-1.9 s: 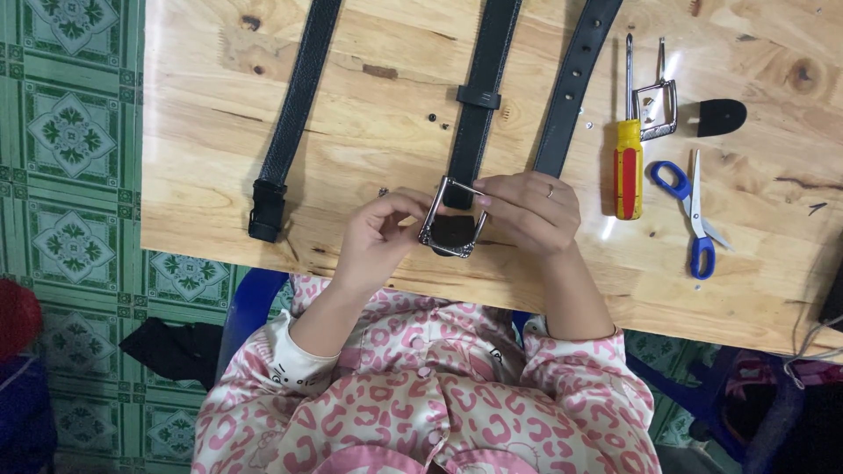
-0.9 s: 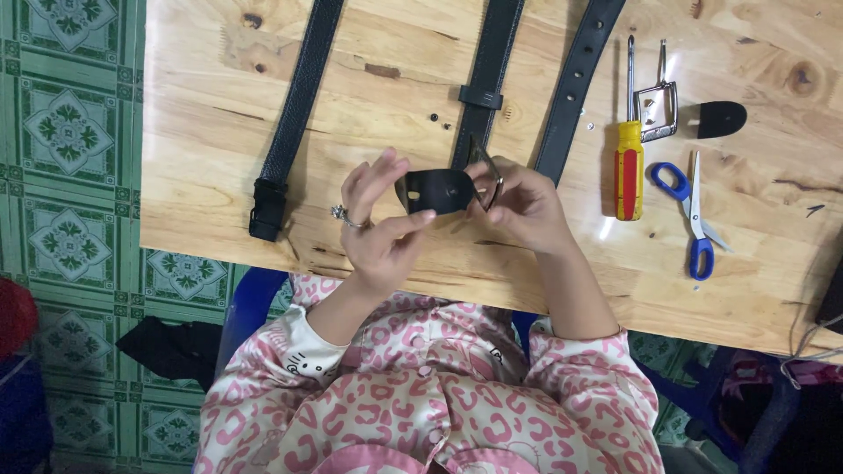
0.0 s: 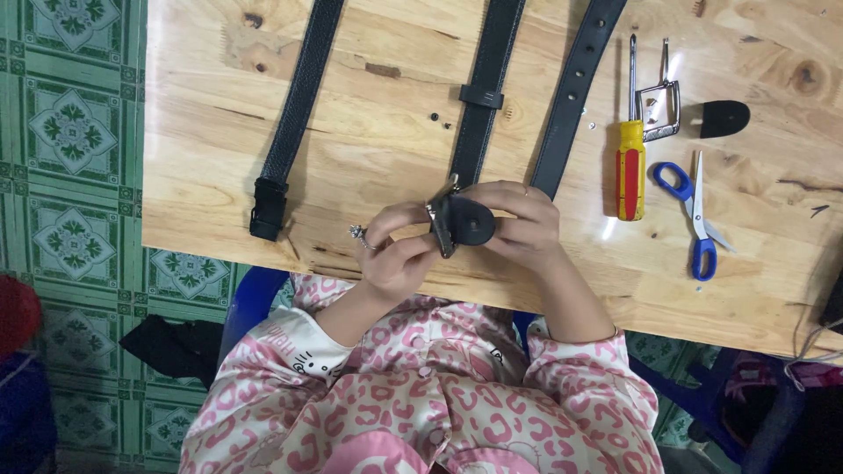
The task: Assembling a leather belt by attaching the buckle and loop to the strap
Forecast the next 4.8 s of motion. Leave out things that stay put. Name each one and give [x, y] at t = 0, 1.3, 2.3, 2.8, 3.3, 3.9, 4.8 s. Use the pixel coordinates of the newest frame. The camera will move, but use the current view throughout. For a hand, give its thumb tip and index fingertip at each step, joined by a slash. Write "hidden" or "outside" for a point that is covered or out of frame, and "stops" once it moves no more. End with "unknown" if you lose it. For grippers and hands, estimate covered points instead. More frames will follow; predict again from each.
silver metal belt buckle: [443, 220] [436, 176] [450, 194] [443, 197] [447, 201] [489, 186] [536, 189]
black oval leather tab: [466, 221] [434, 204] [454, 224] [445, 213] [446, 207] [434, 221] [486, 132]
left hand: [449, 235]/[440, 240] [426, 194]/[424, 177] [456, 225]/[455, 189] [434, 206]/[432, 192] [429, 198]/[434, 183] [439, 212]/[436, 190] [466, 117]/[479, 65]
right hand: [467, 235]/[477, 233] [490, 192]/[480, 184] [479, 214]/[486, 205] [471, 222]/[475, 212] [471, 211]/[479, 205] [505, 177]/[503, 177] [514, 155]/[502, 147]

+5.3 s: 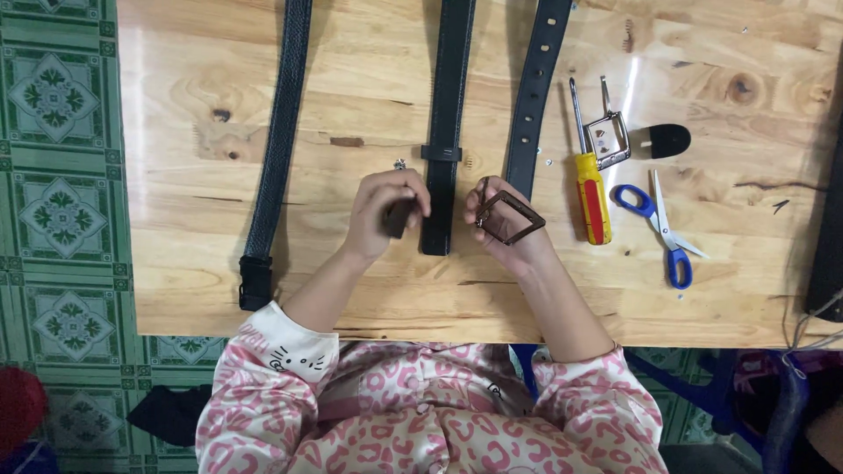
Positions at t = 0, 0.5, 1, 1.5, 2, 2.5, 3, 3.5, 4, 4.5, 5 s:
silver metal belt buckle: [510, 217] [483, 218] [467, 190] [481, 193] [488, 192] [502, 186] [501, 189] [500, 186] [490, 197] [472, 198] [491, 202]
black oval leather tab: [396, 216] [441, 240] [434, 221] [429, 206] [454, 203] [461, 197] [470, 187] [447, 182] [444, 184] [446, 178] [459, 176]
left hand: [412, 192]/[431, 211] [457, 206]/[455, 203] [443, 182]/[437, 188] [412, 170]/[432, 172] [449, 189]/[448, 168] [436, 197]/[435, 192] [452, 201]/[447, 188] [428, 177]/[427, 173] [432, 175]/[429, 168] [431, 174]/[428, 165] [432, 179]/[437, 174]
right hand: [488, 189]/[479, 189] [479, 205]/[482, 209] [466, 212]/[463, 207] [464, 204]/[467, 202] [471, 201]/[470, 199] [479, 198]/[478, 198] [475, 200]/[479, 195] [486, 198]/[489, 193] [474, 212]/[477, 206] [469, 212]/[469, 204] [485, 220]/[485, 213]

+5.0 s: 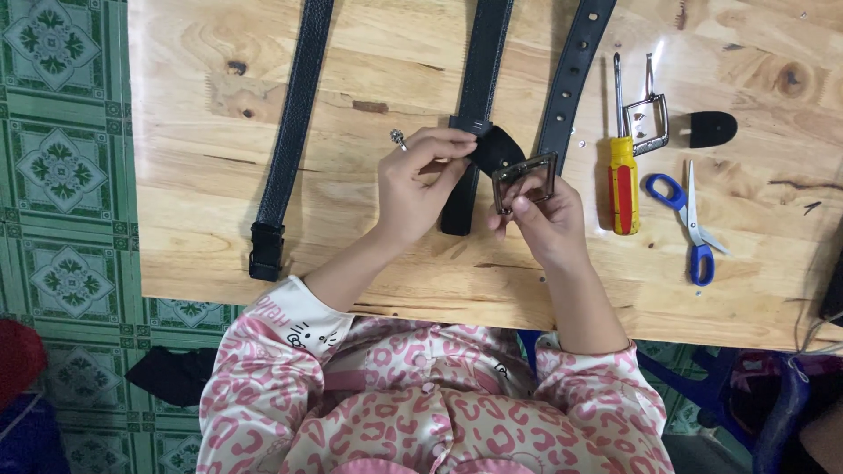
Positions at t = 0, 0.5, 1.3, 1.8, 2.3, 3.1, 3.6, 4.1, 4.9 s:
silver metal belt buckle: [524, 183] [521, 180] [523, 176] [512, 170] [504, 160] [510, 169] [504, 165] [509, 161] [510, 161]
black oval leather tab: [498, 151] [501, 166] [515, 168] [518, 183] [508, 174] [505, 178] [505, 175] [508, 176] [495, 155]
left hand: [467, 153]/[475, 148] [479, 166]/[481, 158] [482, 165]/[487, 168] [475, 173]/[501, 166] [474, 166]/[493, 151] [487, 176]/[490, 141] [482, 176]/[486, 144] [484, 177]/[488, 144] [481, 155]/[481, 144]
right hand: [516, 201]/[516, 194] [506, 198]/[511, 192] [505, 196]/[538, 159] [500, 203]/[532, 166] [500, 190]/[531, 178] [530, 175]/[555, 174] [515, 179]/[513, 184] [505, 177]/[508, 163] [501, 178]/[502, 183]

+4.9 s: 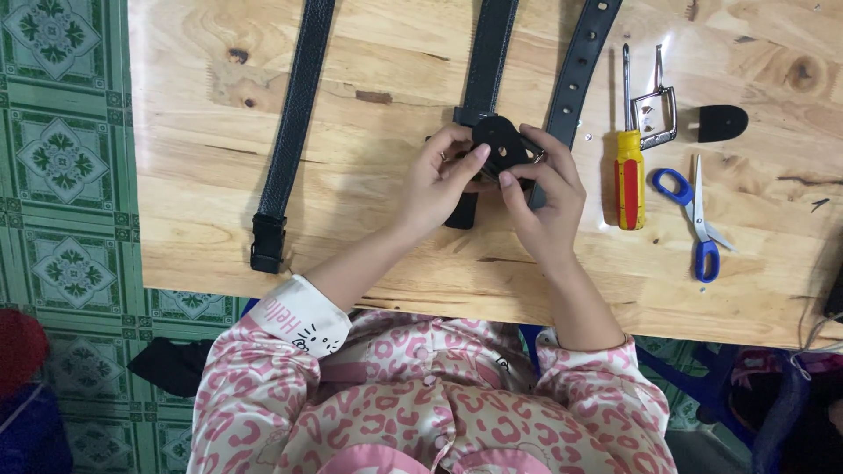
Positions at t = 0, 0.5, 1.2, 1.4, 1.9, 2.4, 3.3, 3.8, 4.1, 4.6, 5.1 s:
silver metal belt buckle: [516, 154] [517, 148] [525, 144] [527, 145] [509, 144] [512, 141] [494, 136] [501, 147] [500, 147] [500, 163] [502, 180]
black oval leather tab: [501, 147] [506, 146] [512, 158] [513, 168] [503, 149] [514, 155] [487, 162] [490, 187] [490, 187] [492, 187] [504, 193]
left hand: [487, 148]/[487, 136] [485, 155]/[481, 152] [497, 176]/[486, 171] [499, 180]/[493, 176] [486, 166]/[478, 151] [485, 170]/[485, 100] [476, 133]/[481, 126] [485, 151]/[485, 149] [485, 150]/[484, 151] [488, 159]/[491, 165] [490, 168]/[516, 160]
right hand: [506, 171]/[508, 176] [520, 163]/[521, 171] [533, 160]/[536, 163] [533, 155]/[542, 151] [526, 165]/[539, 129] [540, 164]/[555, 136] [498, 175]/[511, 164] [522, 165]/[525, 154] [491, 189]/[505, 146] [522, 174]/[512, 165] [524, 176]/[515, 172]

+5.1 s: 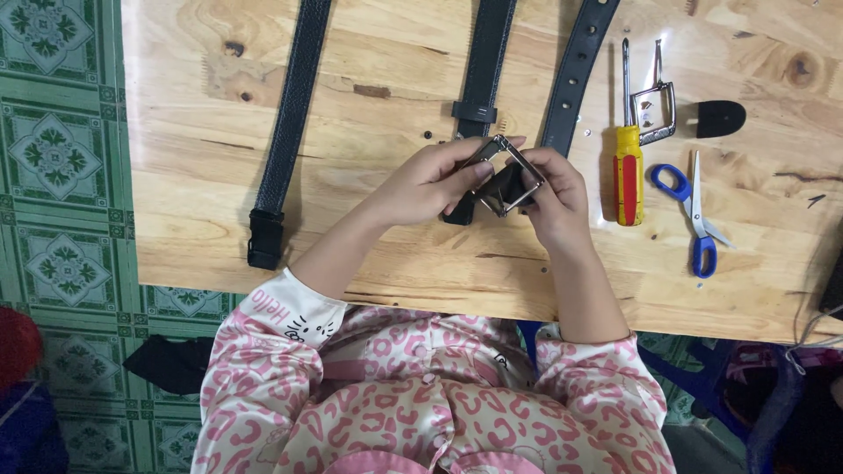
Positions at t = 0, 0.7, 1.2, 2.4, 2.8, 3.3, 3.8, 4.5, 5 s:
silver metal belt buckle: [502, 175] [505, 173] [505, 174] [509, 171] [502, 165] [514, 175] [455, 241] [451, 220] [446, 204]
black oval leather tab: [503, 188] [508, 191] [505, 192] [515, 194] [518, 201] [506, 207] [483, 213] [588, 171] [535, 188]
left hand: [490, 162]/[516, 155] [489, 167]/[492, 167] [488, 183]/[493, 170] [483, 189]/[493, 174] [484, 170]/[491, 150] [492, 179]/[513, 168] [435, 228]/[449, 242] [433, 219]/[444, 209] [431, 216]/[436, 187]
right hand: [524, 171]/[514, 167] [526, 170]/[517, 166] [520, 170]/[508, 165] [517, 170]/[514, 164] [516, 170]/[515, 166] [525, 162]/[518, 161] [508, 219]/[497, 227] [603, 158]/[611, 160] [524, 188]/[526, 171]

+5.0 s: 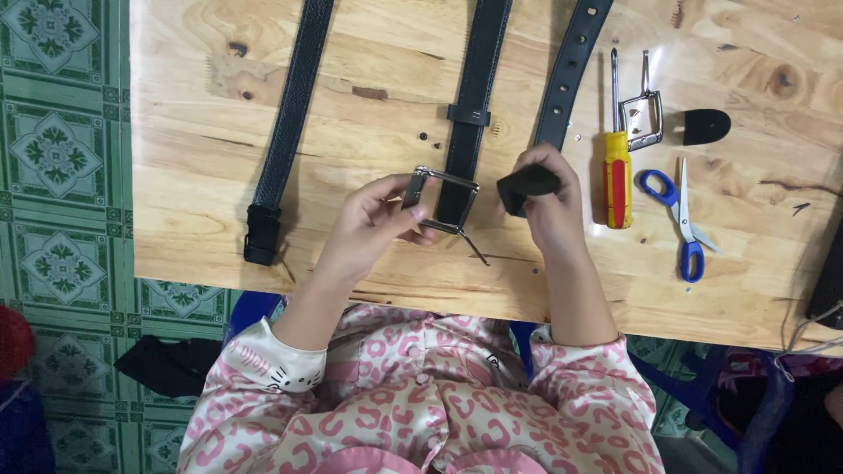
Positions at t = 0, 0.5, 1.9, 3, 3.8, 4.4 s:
silver metal belt buckle: [440, 200] [450, 198] [417, 219] [386, 242] [402, 256] [438, 383]
black oval leather tab: [527, 187] [503, 214] [495, 177] [414, 280] [369, 280] [421, 359]
left hand: [425, 211]/[431, 183] [438, 225]/[441, 184] [394, 219]/[421, 209] [412, 285]/[410, 262] [346, 273]/[360, 263] [407, 345]/[416, 334]
right hand: [516, 187]/[518, 170] [489, 213]/[488, 205] [504, 173]/[516, 151] [425, 264]/[430, 271] [396, 292]/[400, 288] [461, 347]/[456, 340]

